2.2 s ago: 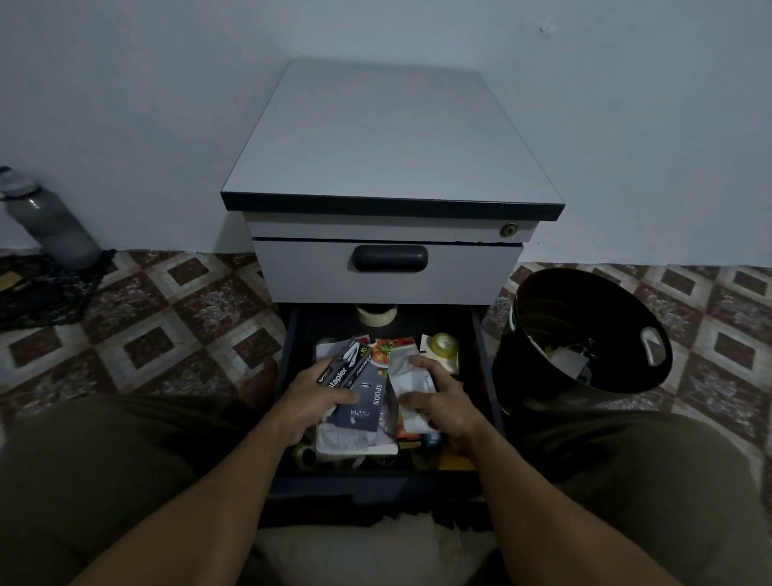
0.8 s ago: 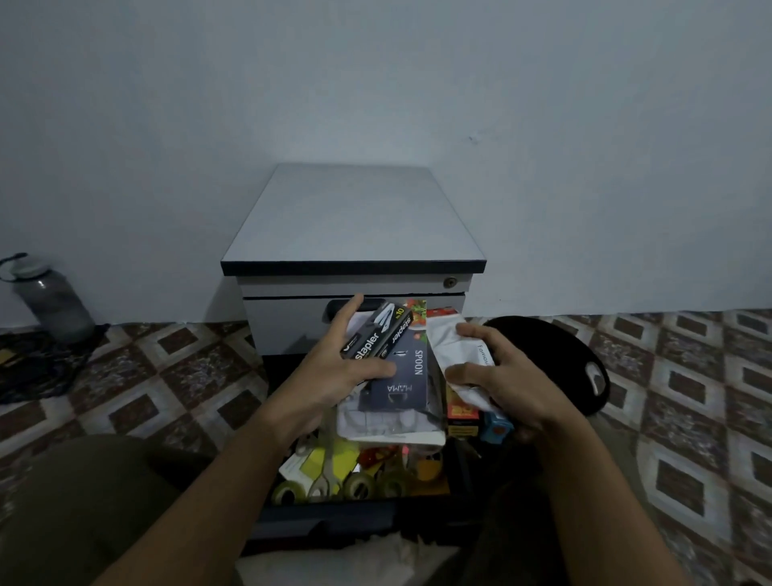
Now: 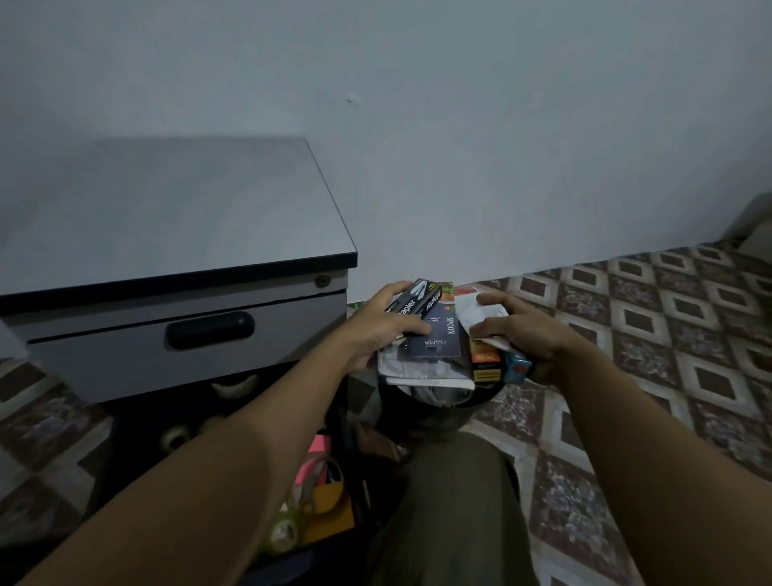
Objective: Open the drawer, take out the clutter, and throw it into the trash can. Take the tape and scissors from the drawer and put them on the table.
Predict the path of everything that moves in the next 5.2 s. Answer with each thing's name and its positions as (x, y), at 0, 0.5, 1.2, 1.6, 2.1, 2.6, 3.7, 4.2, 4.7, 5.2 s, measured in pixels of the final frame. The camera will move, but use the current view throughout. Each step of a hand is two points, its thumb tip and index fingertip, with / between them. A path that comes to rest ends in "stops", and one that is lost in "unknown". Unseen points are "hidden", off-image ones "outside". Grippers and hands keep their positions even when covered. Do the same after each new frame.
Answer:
bundle of empty packaging and wrappers: (446, 340) (440, 356) (432, 378) stops
small yellow tape roll: (139, 584) (139, 584) (139, 584) (139, 584) (139, 584) hidden outside (171, 514) (178, 519) (151, 478)
small yellow tape roll: (285, 533) (285, 533) (285, 533) (285, 533) (285, 533) hidden (252, 499) (251, 500) (253, 501) (232, 455)
left hand: (430, 331)/(419, 287) (440, 337)/(409, 310) (406, 336)/(401, 320) (304, 354)/(308, 344) (175, 475)/(180, 452) (182, 577)/(193, 532) (184, 558)/(187, 507) (198, 527)/(185, 492) (186, 544)/(198, 493) (174, 497)/(180, 441)
right hand: (469, 334)/(469, 303) (454, 347)/(461, 324) (455, 339)/(459, 322) (387, 337)/(381, 329) (262, 434)/(259, 417) (248, 540)/(246, 515) (262, 485)/(261, 465) (248, 501)/(251, 468) (253, 512)/(239, 467) (222, 484)/(231, 434)

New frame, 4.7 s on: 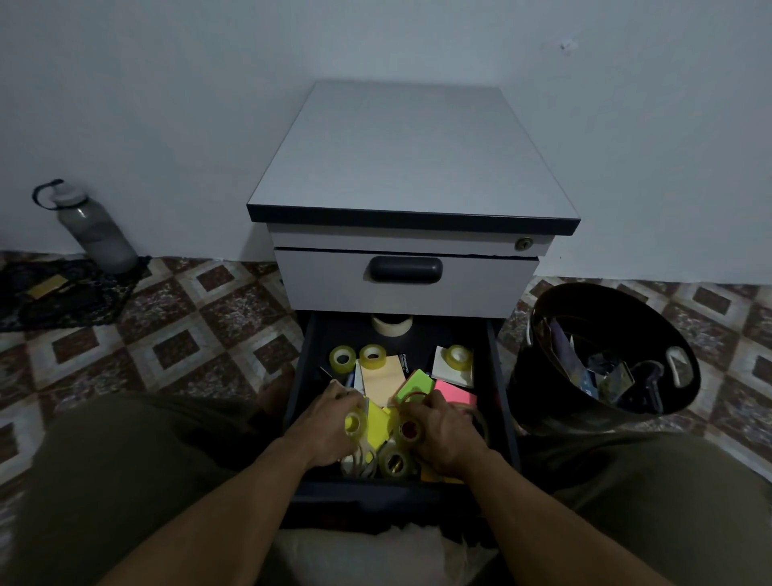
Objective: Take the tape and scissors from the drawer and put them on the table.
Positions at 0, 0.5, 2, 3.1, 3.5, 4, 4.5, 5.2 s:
small yellow tape roll: (352, 423) (355, 384) (319, 139) stops
small yellow tape roll: (409, 430) (412, 386) (380, 138) stops
small yellow tape roll: (458, 356) (458, 356) (458, 356) (458, 356) (458, 356) (458, 356) (449, 352) (433, 354)
left hand: (354, 445)/(365, 408) (368, 405)/(373, 361) (330, 147)/(320, 117) (322, 139)/(297, 106) (339, 195)/(342, 186) (355, 356)/(350, 330) (355, 367)/(351, 335) (358, 370)/(354, 341)
right hand: (410, 440)/(399, 398) (407, 408)/(410, 368) (368, 138)/(378, 119) (379, 137)/(399, 115) (456, 212)/(449, 210) (443, 368)/(447, 349) (440, 368)/(450, 351) (427, 361)/(435, 344)

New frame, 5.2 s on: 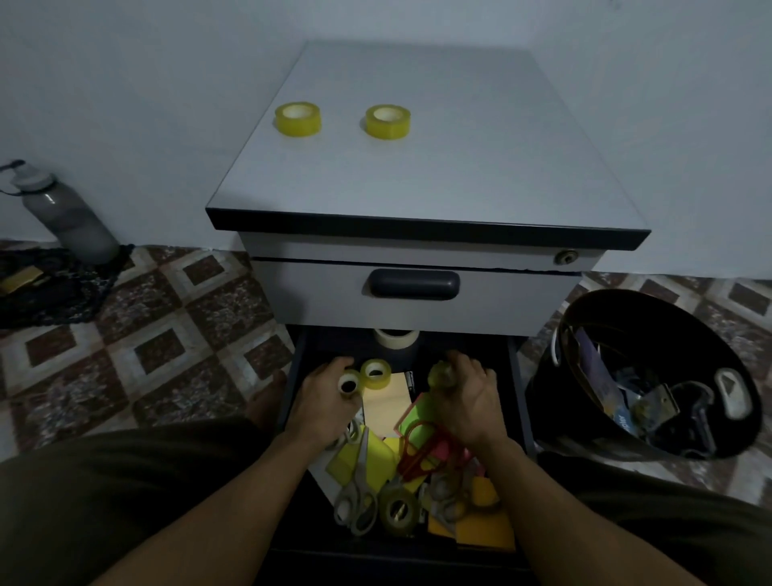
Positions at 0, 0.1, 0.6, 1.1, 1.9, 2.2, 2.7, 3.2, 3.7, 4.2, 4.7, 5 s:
small yellow tape roll: (349, 384) (351, 381) (362, 381) (372, 382) (355, 411) (355, 411) (355, 411) (355, 411) (353, 406) (344, 380) (278, 161) (284, 156)
small yellow tape roll: (375, 373) (375, 373) (383, 359) (372, 373) (352, 402) (353, 401) (353, 402) (354, 402) (352, 396) (337, 366) (272, 140) (280, 139)
small yellow tape roll: (443, 376) (437, 381) (428, 397) (422, 399) (402, 409) (402, 409) (402, 409) (402, 411) (413, 401) (420, 385) (431, 158) (393, 156)
small yellow tape roll: (399, 510) (399, 510) (399, 510) (399, 510) (395, 503) (397, 509) (415, 394) (403, 400) (414, 389) (421, 370) (433, 135) (393, 138)
left hand: (356, 394)/(352, 359) (361, 389)/(354, 356) (395, 375)/(389, 340) (380, 391)/(380, 360) (361, 419)/(363, 385) (359, 420)/(363, 384) (360, 417)/(365, 386) (361, 421)/(367, 384) (360, 415)/(366, 380) (349, 399)/(356, 349) (296, 169)/(288, 111) (300, 162)/(291, 116)
right hand: (436, 388)/(446, 363) (429, 396)/(440, 362) (421, 403)/(434, 366) (408, 409)/(427, 367) (393, 506)/(382, 460) (400, 516)/(377, 475) (404, 419)/(414, 374) (387, 427)/(402, 382) (408, 422)/(412, 380) (412, 413)/(414, 355) (411, 173)/(427, 113) (374, 167)/(394, 129)

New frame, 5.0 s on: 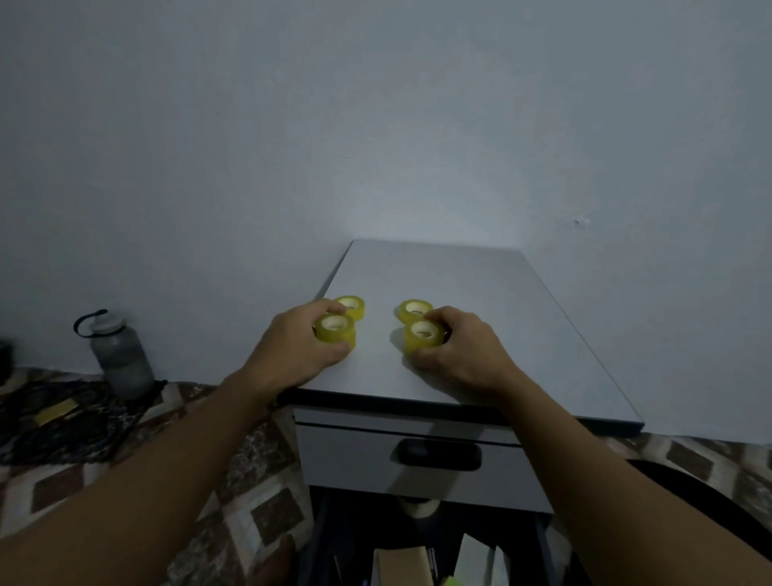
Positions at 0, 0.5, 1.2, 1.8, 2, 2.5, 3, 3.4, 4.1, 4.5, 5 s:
small yellow tape roll: (422, 343) (441, 342) (449, 344) (443, 339) stops
small yellow tape roll: (423, 331) (441, 330) (449, 330) (444, 326) stops
cream masking tape roll: (419, 506) (419, 506) (419, 506) (419, 506) (419, 506) (419, 506) (419, 506) (419, 506) (384, 529) (391, 583) outside
left hand: (350, 347)/(347, 312) (342, 348)/(328, 315) (345, 350)/(321, 308) (349, 346)/(318, 303) (325, 356)/(300, 323) outside/(386, 549) (417, 573)/(407, 515) (415, 530)/(413, 487) (375, 554)/(379, 553) outside outside
right hand: (409, 356)/(424, 324) (425, 350)/(443, 316) (433, 352)/(460, 305) (434, 347)/(460, 304) (465, 361)/(479, 331) (468, 584)/(466, 580) outside outside outside outside outside

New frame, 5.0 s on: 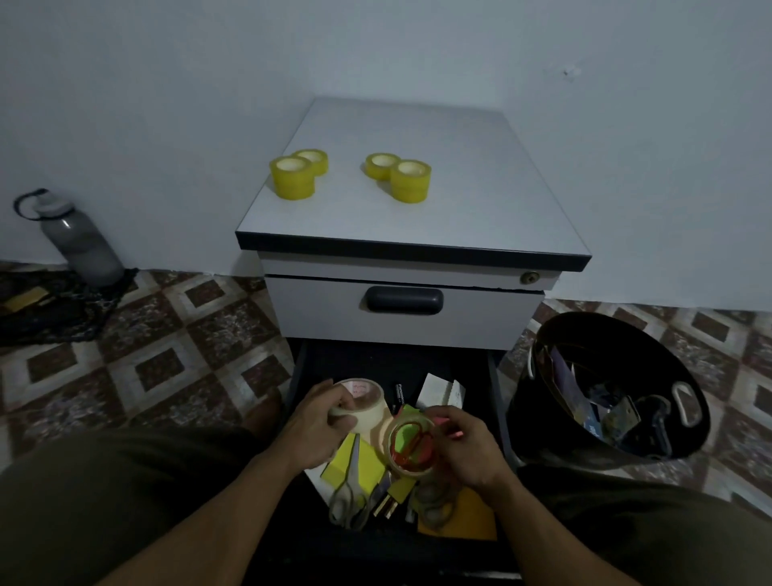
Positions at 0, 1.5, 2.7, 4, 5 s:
cream masking tape roll: (358, 405) (317, 126) (317, 139) stops
large thin clear tape ring: (411, 443) (401, 125) (384, 152) stops
left hand: (350, 417)/(354, 412) (314, 132)/(309, 125) (311, 147)/(312, 139) (294, 273)/(294, 257) (336, 451)/(346, 427)
right hand: (434, 436)/(422, 419) (430, 122)/(419, 116) (393, 144)/(403, 136) (493, 280)/(491, 258) (417, 472)/(394, 438)

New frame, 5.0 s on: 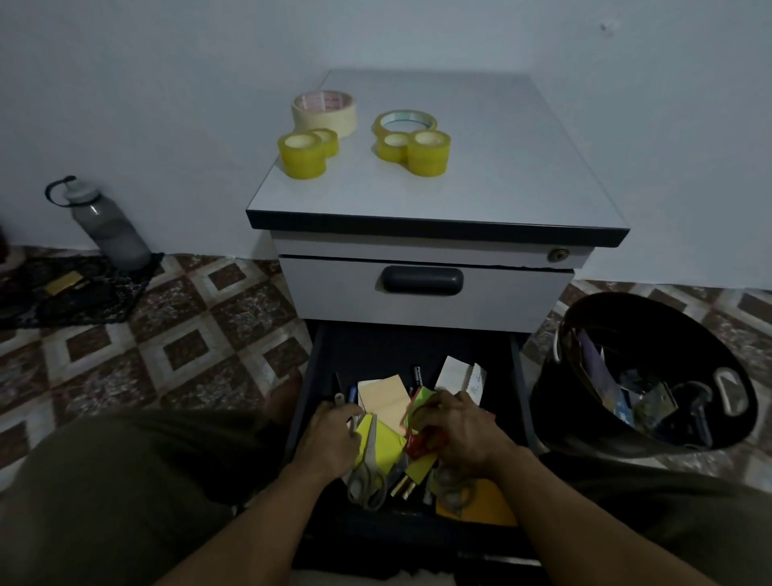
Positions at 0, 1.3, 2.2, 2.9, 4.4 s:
red-handled scissors: (421, 443) (497, 244) (557, 107) (542, 120) (535, 137)
small white-handled scissors: (341, 411) (320, 265) (477, 101) (481, 116) (468, 131)
left hand: (353, 431)/(363, 408) (337, 322)/(351, 285) (483, 129)/(491, 114) (494, 132)/(496, 112) (386, 463)/(386, 419)
right hand: (435, 455)/(412, 420) (511, 275)/(497, 234) (543, 128)/(562, 128) (523, 141)/(546, 123) (428, 469)/(434, 439)

